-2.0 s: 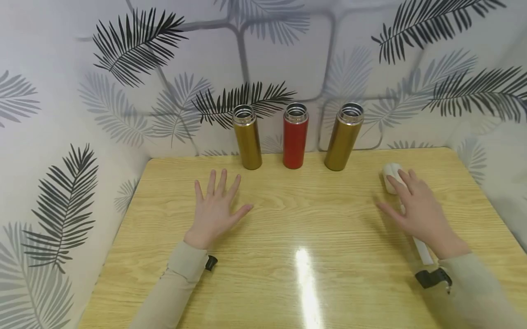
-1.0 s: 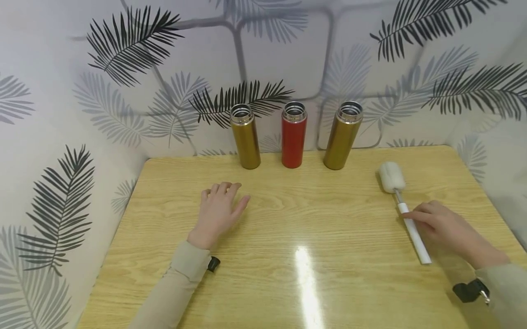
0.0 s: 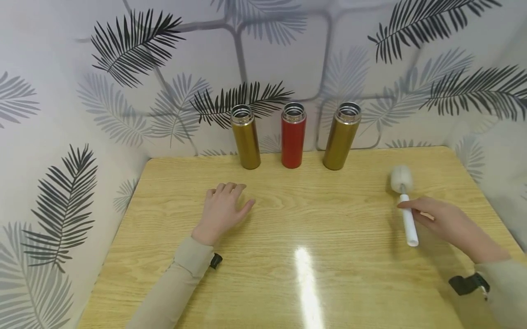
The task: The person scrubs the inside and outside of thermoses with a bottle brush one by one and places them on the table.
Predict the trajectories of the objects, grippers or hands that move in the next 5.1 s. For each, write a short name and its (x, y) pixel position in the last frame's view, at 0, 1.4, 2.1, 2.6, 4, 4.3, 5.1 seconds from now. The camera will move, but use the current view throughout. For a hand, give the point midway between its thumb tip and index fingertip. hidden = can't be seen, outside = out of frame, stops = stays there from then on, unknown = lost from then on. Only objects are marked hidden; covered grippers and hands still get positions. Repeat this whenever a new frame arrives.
white sponge bottle brush: (406, 205) (405, 167) (396, 164) (395, 164) (391, 164) stops
gold thermos: (245, 139) (245, 139) (245, 139) (246, 139) (254, 154) (262, 164) (289, 183)
left hand: (252, 191) (241, 155) (242, 134) (247, 131) (256, 144) (263, 153) (290, 172)
right hand: (396, 208) (393, 168) (392, 155) (389, 156) (392, 151) stops

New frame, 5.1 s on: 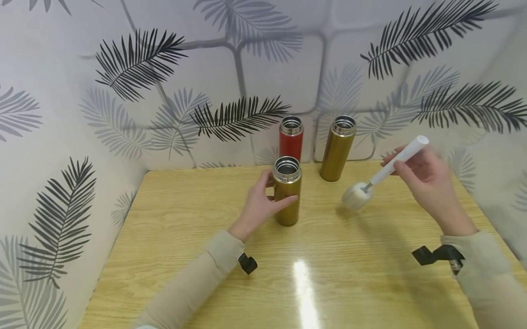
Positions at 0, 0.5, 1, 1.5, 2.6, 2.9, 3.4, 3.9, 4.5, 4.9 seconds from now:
white sponge bottle brush: (385, 172) (383, 170) (390, 143) (383, 128) (343, 127) (336, 127) (326, 132) (317, 134) (321, 144) (316, 157)
gold thermos: (287, 193) (297, 196) stops
left hand: (288, 182) (298, 187) (298, 187) (299, 190) stops
right hand: (386, 160) (386, 154) (401, 128) (404, 112) (355, 108) (341, 109) (327, 119) (325, 98) (329, 123) (329, 130)

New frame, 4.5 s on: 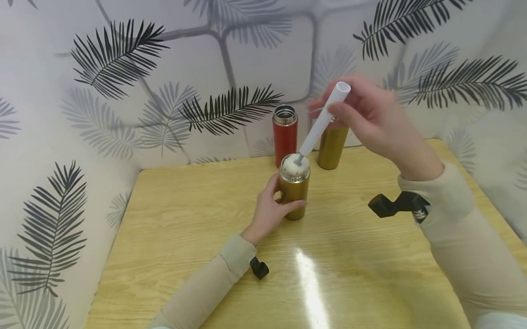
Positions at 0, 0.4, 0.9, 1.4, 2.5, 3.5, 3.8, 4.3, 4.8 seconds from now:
white sponge bottle brush: (314, 135) (309, 149) (301, 166) (297, 167) (309, 159) (300, 166) (299, 165) (314, 155) (303, 165)
gold thermos: (294, 188) (294, 188) (295, 187) (292, 182) (285, 176) (285, 172) stops
left hand: (296, 184) (297, 184) (298, 184) (295, 181) (287, 177) (284, 173) (286, 172) (282, 173) (283, 177)
right hand: (321, 112) (321, 120) (308, 142) (303, 145) (332, 138) (316, 145) (311, 149) (338, 125) (324, 141)

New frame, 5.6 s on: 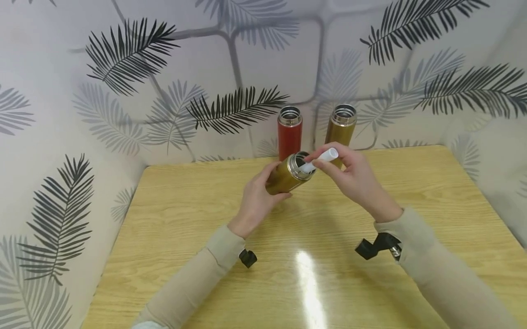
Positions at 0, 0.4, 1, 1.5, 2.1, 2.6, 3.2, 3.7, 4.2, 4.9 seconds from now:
white sponge bottle brush: (300, 171) (301, 167) (320, 157) (326, 153) (344, 148) (357, 145) (363, 142) (365, 142) (391, 130) (363, 132)
gold thermos: (288, 175) (288, 173) (285, 172) (288, 173) (288, 174) (284, 173) (284, 172) (285, 173) (277, 174) (287, 174)
left hand: (286, 178) (284, 176) (282, 175) (282, 177) (282, 178) (280, 175) (280, 175) (280, 176) (272, 178) (279, 175)
right hand: (311, 161) (319, 154) (346, 138) (354, 133) (376, 126) (392, 123) (392, 124) (388, 129) (422, 117) (383, 124)

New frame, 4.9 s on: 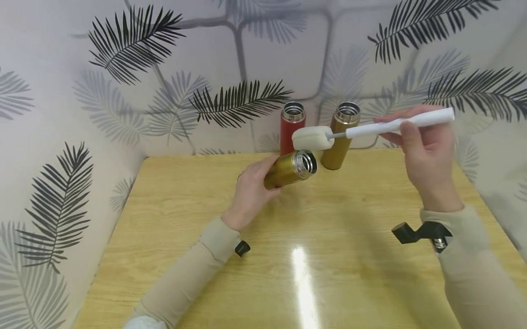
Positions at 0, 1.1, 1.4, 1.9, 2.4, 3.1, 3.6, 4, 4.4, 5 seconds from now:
white sponge bottle brush: (368, 130) (375, 146) (371, 143) (365, 130) (375, 129) (384, 140) (390, 139) (383, 139) (373, 135) (349, 149)
gold thermos: (289, 170) (284, 162) (283, 163) (290, 168) (293, 167) (285, 159) (278, 171) (282, 176) (286, 178) (281, 173)
left hand: (281, 171) (278, 166) (279, 166) (284, 170) (286, 170) (280, 164) (279, 166) (281, 165) (282, 165) (275, 161)
right hand: (389, 123) (395, 132) (395, 129) (395, 120) (397, 121) (407, 128) (418, 129) (420, 133) (407, 140) (374, 162)

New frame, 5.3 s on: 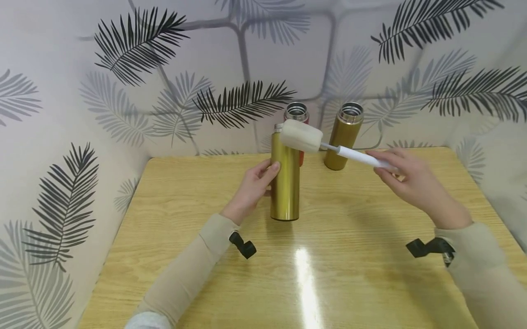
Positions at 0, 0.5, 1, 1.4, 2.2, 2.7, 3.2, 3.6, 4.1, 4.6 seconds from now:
white sponge bottle brush: (352, 154) (345, 162) (337, 193) (337, 198) (350, 154) (347, 155) (344, 158) (337, 181) (339, 196) (344, 177)
gold thermos: (285, 173) (287, 171) (280, 165) (276, 159) (290, 178) (288, 178) (287, 176) (278, 161) (275, 157) (283, 167)
left hand: (279, 161) (280, 160) (273, 156) (270, 154) (280, 166) (285, 167) (282, 169) (271, 158) (269, 154) (276, 162)
right hand: (365, 163) (353, 173) (346, 196) (348, 198) (356, 166) (355, 165) (352, 168) (345, 186) (348, 197) (349, 184)

